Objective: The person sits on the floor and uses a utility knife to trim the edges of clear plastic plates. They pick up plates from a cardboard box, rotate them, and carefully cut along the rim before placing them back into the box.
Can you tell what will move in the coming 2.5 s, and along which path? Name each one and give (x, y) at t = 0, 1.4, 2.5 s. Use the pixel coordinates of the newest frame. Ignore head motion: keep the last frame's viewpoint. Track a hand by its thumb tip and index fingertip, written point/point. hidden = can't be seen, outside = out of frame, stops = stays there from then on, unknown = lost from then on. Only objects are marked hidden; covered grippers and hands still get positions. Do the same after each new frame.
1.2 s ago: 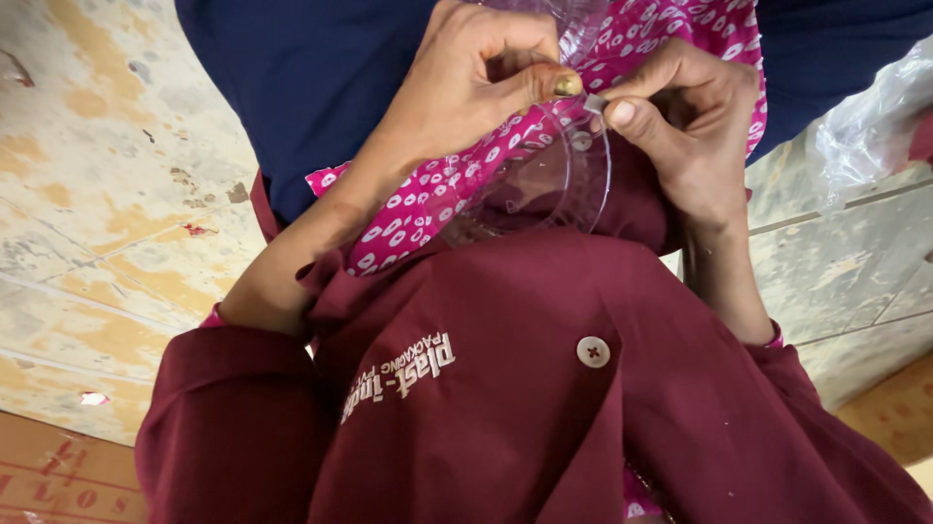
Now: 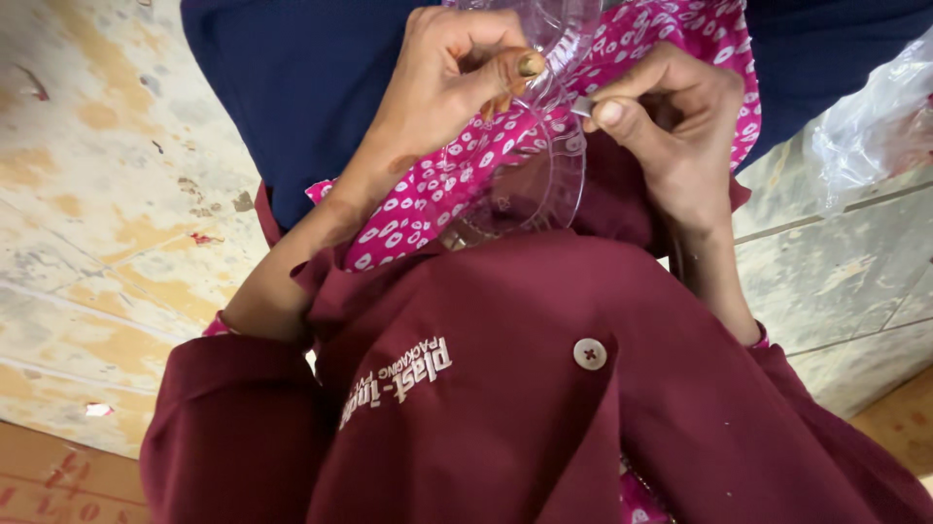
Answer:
clear plastic hinged plate: (531, 111) (535, 100) (588, 49)
left hand: (543, 55)/(525, 78) (519, 20)/(518, 47) outside
right hand: (605, 99)/(613, 108) (641, 146)/(639, 145) (791, 18)/(819, 11)

